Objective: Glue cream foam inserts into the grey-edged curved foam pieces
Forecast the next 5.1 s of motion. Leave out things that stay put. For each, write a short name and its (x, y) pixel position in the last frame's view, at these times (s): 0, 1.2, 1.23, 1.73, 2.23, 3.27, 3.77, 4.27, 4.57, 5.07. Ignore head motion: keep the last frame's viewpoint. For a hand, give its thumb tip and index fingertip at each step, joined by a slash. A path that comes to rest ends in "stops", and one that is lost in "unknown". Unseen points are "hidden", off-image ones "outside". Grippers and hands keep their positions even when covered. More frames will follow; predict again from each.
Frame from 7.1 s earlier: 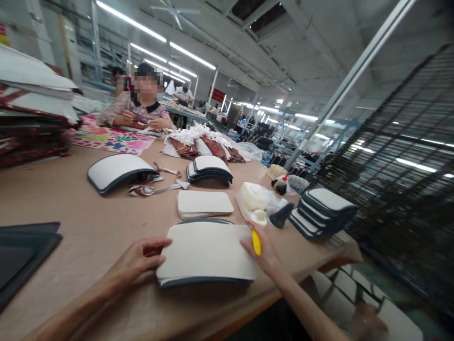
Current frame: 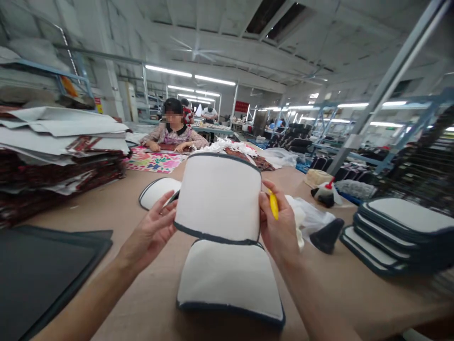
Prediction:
yellow-handled glue brush: (273, 204) hidden hidden hidden (204, 278) (265, 282) (332, 287) (341, 247) (241, 214) (292, 252)
cream foam insert: (228, 279) (228, 279) (228, 279) (228, 279) (234, 275) (274, 229) (299, 201) (226, 219) (202, 226) (201, 231)
grey-edged curved foam piece: (220, 197) (154, 224) stops
left hand: (172, 208)/(175, 194) (170, 268)/(172, 250) (169, 267)/(171, 249) (164, 258)/(175, 255) (175, 267)/(184, 263) (188, 274)/(190, 244) (261, 238)/(273, 205) unknown

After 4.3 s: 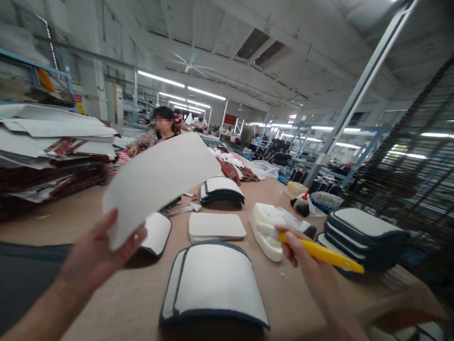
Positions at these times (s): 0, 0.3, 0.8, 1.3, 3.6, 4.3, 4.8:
yellow-handled glue brush: (312, 249) (231, 223) (275, 256) (301, 287) hidden hidden (287, 282)
cream foam insert: (208, 230) (189, 234) (189, 240) (192, 241) (238, 276) (240, 281) (221, 283)
right hand: (286, 233)/(277, 226) (212, 229)/(211, 234) (253, 258)/(249, 261) (282, 281)/(281, 287) unknown

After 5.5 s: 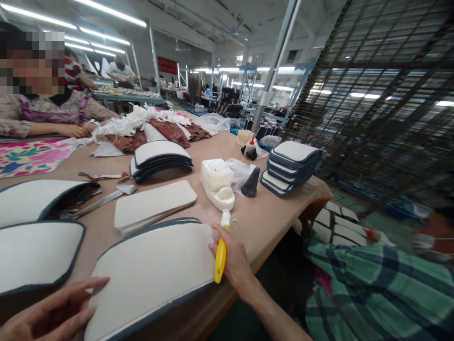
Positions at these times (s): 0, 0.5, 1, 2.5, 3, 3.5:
yellow-handled glue brush: (221, 253) (214, 254) (228, 263) hidden hidden hidden
cream foam insert: (152, 275) (132, 283) stops
grey-edged curved foam piece: (37, 254) (37, 254) (37, 254) (37, 254) (37, 254) outside
right hand: (213, 245)/(210, 227) (206, 248)/(205, 227) (217, 258)/(210, 252) unknown

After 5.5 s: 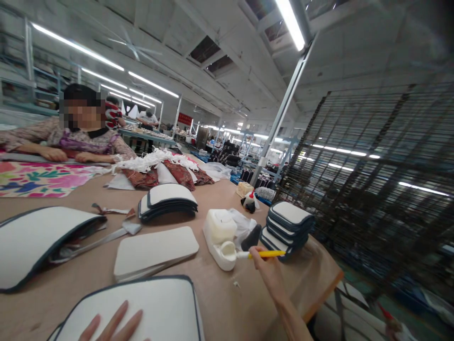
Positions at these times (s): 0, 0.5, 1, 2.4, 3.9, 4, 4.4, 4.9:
yellow-handled glue brush: (262, 254) (262, 267) (156, 219) (189, 219) (196, 259) (209, 264) outside (248, 280)
right hand: (250, 248)/(245, 252) (248, 259)/(248, 259) (145, 220)/(148, 225) (180, 222)/(182, 226) (178, 264)/(183, 270) (196, 263)/(202, 269) outside (225, 282)/(223, 282)

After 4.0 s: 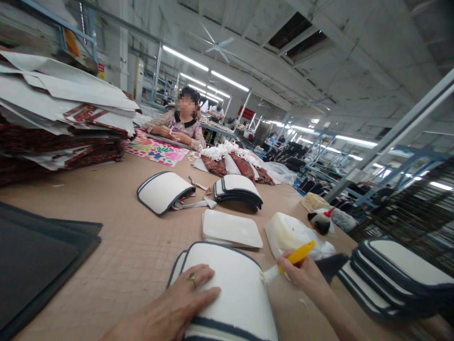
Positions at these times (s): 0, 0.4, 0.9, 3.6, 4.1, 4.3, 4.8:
yellow-handled glue brush: (291, 260) (220, 273) (350, 303) (304, 232) (409, 298) (368, 292) (319, 266)
cream foam insert: (232, 228) (232, 228) (232, 228) (258, 210) (296, 258) (292, 298) (274, 294)
left hand: (203, 315)/(221, 289) (203, 263)/(214, 239) (207, 253)/(219, 239) (235, 189)/(237, 190) (267, 208)/(257, 185) (238, 264)/(234, 220) (207, 283)/(213, 269)
right hand: (277, 253)/(281, 261) (204, 282)/(205, 291) (318, 287)/(310, 285) (278, 240)/(292, 212) (351, 279)/(342, 241) (334, 292)/(324, 253) (295, 271)/(294, 245)

